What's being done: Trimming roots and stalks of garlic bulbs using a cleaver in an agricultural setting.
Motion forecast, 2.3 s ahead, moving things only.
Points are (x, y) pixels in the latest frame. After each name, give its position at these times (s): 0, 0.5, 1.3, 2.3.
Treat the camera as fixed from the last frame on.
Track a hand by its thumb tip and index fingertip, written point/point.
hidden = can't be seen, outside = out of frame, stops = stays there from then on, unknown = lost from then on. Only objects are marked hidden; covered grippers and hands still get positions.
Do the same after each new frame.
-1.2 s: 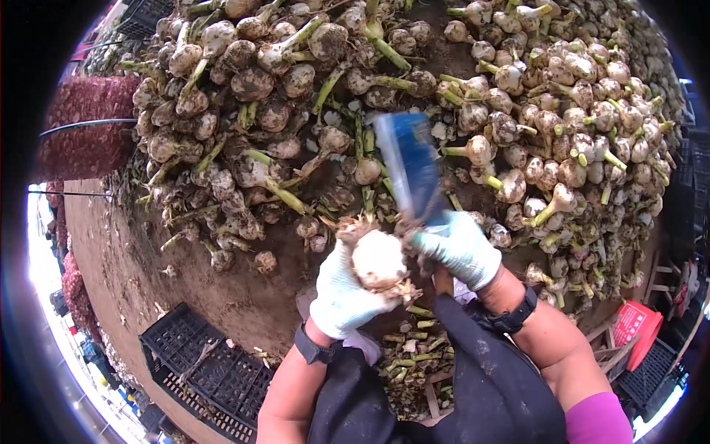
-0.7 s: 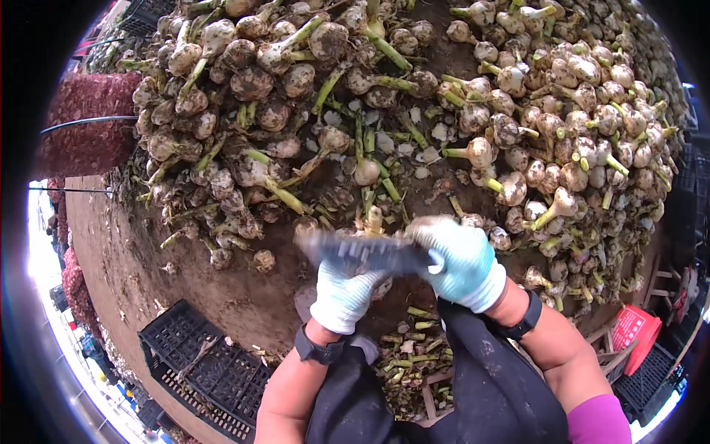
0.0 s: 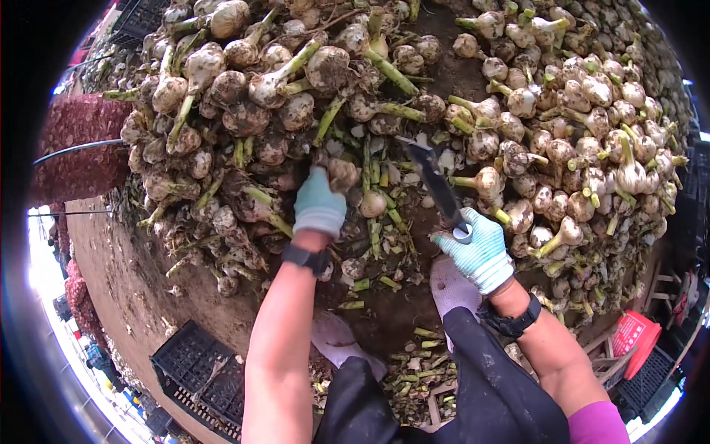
blue cleaver: (435, 183) (331, 312) (394, 225) (440, 176)
garlic bulb with stalk: (341, 174) (346, 265) (369, 300) (391, 257)
left hand: (333, 194)/(324, 174) (331, 270)/(340, 248) (341, 296)/(358, 265) (392, 260)/(392, 240)
right hand: (438, 237)/(449, 220) (395, 296)/(385, 276) (392, 305)/(392, 272) (441, 225)/(455, 209)

